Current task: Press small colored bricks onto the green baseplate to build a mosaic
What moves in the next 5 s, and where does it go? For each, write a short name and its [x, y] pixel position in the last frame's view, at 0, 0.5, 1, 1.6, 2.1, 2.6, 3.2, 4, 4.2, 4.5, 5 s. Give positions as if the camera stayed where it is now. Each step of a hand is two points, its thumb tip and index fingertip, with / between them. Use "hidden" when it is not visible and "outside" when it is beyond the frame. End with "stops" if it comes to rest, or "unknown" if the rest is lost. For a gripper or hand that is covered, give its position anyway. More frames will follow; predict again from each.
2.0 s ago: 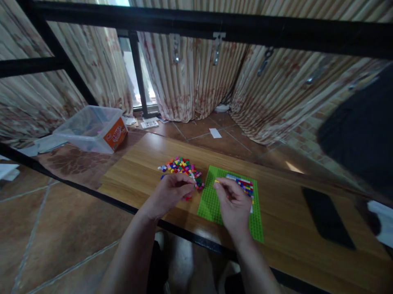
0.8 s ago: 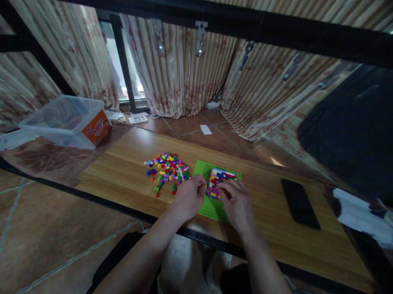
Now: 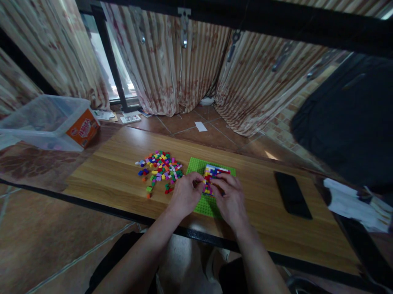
left hand: [202, 184]/[206, 185] [205, 181]/[210, 182] [205, 181]/[208, 178] [204, 182]/[203, 167] [205, 182]/[204, 165] [205, 182]/[205, 166] [206, 183]/[203, 164] [208, 184]/[203, 164] [208, 185]/[204, 165] [209, 183]/[205, 166] [203, 181]/[199, 165]

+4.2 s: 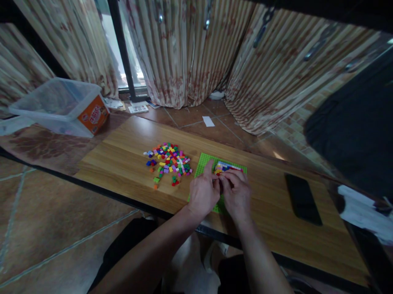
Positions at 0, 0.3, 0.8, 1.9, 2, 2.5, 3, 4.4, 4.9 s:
left hand: [217, 179]/[213, 159] [217, 178]/[215, 160] [212, 175]/[208, 158] [212, 182]/[214, 163] [212, 181]/[213, 162] [221, 172]/[215, 163] [222, 174]/[216, 165] [180, 153]/[181, 151] [179, 152]/[181, 153]
right hand: [224, 174]/[219, 175] [226, 172]/[220, 173] [219, 175]/[215, 175] [223, 181]/[216, 174] [235, 180]/[230, 169] [243, 172]/[241, 170] [240, 174]/[239, 172] [240, 175]/[240, 172] unknown

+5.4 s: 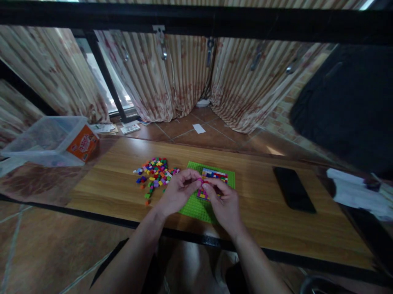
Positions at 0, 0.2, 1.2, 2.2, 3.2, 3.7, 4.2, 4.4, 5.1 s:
small pink brick: [201, 180] [203, 183] [206, 188] [205, 186] hidden hidden hidden hidden hidden
left hand: [205, 183]/[202, 183] [206, 185]/[203, 185] [204, 188]/[207, 188] [205, 186]/[203, 179] [195, 185]/[199, 180] [196, 189]/[199, 177] [196, 194]/[196, 175] [198, 196]/[197, 175] [201, 200]/[199, 178]
right hand: [204, 185]/[199, 183] [212, 182]/[209, 182] [224, 180]/[221, 180] [224, 179]/[221, 181] [203, 186]/[202, 184] [204, 185]/[201, 184] [212, 191]/[200, 185] stops

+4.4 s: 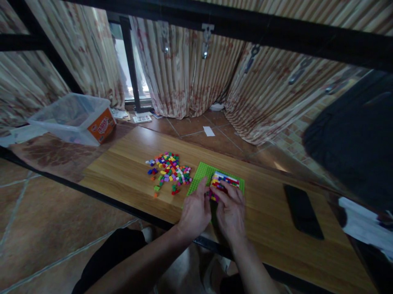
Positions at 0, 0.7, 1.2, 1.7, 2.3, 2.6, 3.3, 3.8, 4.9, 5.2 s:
left hand: [207, 198]/[210, 177] [210, 202]/[210, 180] [206, 199]/[212, 179] [194, 181]/[197, 166] [172, 168]/[173, 161] [173, 172]/[173, 166] [176, 178]/[174, 165] [172, 174]/[177, 166] [223, 192]/[220, 194] [224, 193]/[222, 199]
right hand: [223, 196]/[210, 188] [223, 198]/[211, 190] [222, 198]/[209, 190] [235, 190]/[230, 181] [228, 190]/[222, 184] [228, 189]/[223, 184] [228, 189]/[222, 184] [228, 189]/[222, 183] [223, 185]/[219, 181] [224, 187]/[220, 183]

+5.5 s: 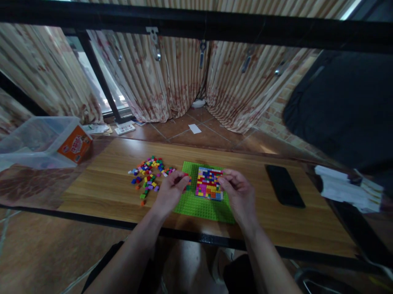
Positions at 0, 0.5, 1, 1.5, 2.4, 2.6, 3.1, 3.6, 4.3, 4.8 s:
small red brick: [186, 176] [188, 183] [187, 182] [189, 183] [189, 183] [188, 182] [190, 180] [196, 180] [196, 183] [189, 181]
small orange brick: [220, 177] [208, 187] [224, 186] [223, 191] [220, 192] hidden hidden hidden hidden hidden
small green brick: hidden hidden hidden hidden hidden hidden hidden [203, 191] [206, 191] [228, 188]
left hand: [190, 178]/[189, 183] [190, 186]/[192, 187] [190, 187]/[192, 185] [191, 187]/[193, 186] [191, 187]/[193, 187] [190, 186]/[191, 186] [195, 185]/[194, 183] [204, 188]/[199, 186] [209, 191]/[204, 190] [200, 187]/[195, 188]
right hand: [219, 179]/[221, 174] [210, 188]/[204, 189] [227, 187]/[224, 186] [225, 193]/[222, 192] [224, 194]/[218, 194] [228, 196]/[218, 194] [227, 198]/[219, 192] [204, 192]/[203, 190] [207, 192]/[205, 200] [229, 191]/[229, 189]

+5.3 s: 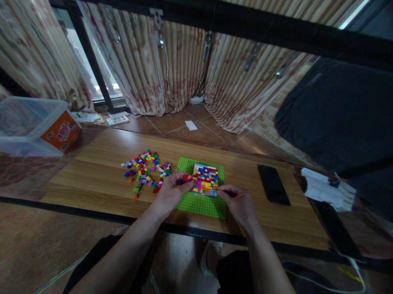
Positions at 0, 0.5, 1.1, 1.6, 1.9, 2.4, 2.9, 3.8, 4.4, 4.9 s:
small red brick: [186, 177] [187, 177] [186, 179] [190, 181] [193, 181] [194, 183] [190, 183] [190, 182] [196, 184] [196, 184]
left hand: [196, 184]/[192, 183] [197, 185]/[193, 184] [197, 186]/[192, 185] [200, 188]/[196, 183] [203, 189]/[200, 185] [203, 187]/[202, 187] [198, 187]/[198, 187] [199, 188]/[199, 186] [202, 190]/[203, 185] [202, 188]/[203, 188]
right hand: [216, 191]/[216, 191] [215, 191]/[216, 192] [215, 191]/[216, 193] [221, 187]/[221, 191] [206, 188]/[202, 185] [204, 189]/[199, 191] [219, 189]/[215, 189] [216, 189]/[213, 193] [203, 189]/[199, 187] [204, 189]/[202, 192]

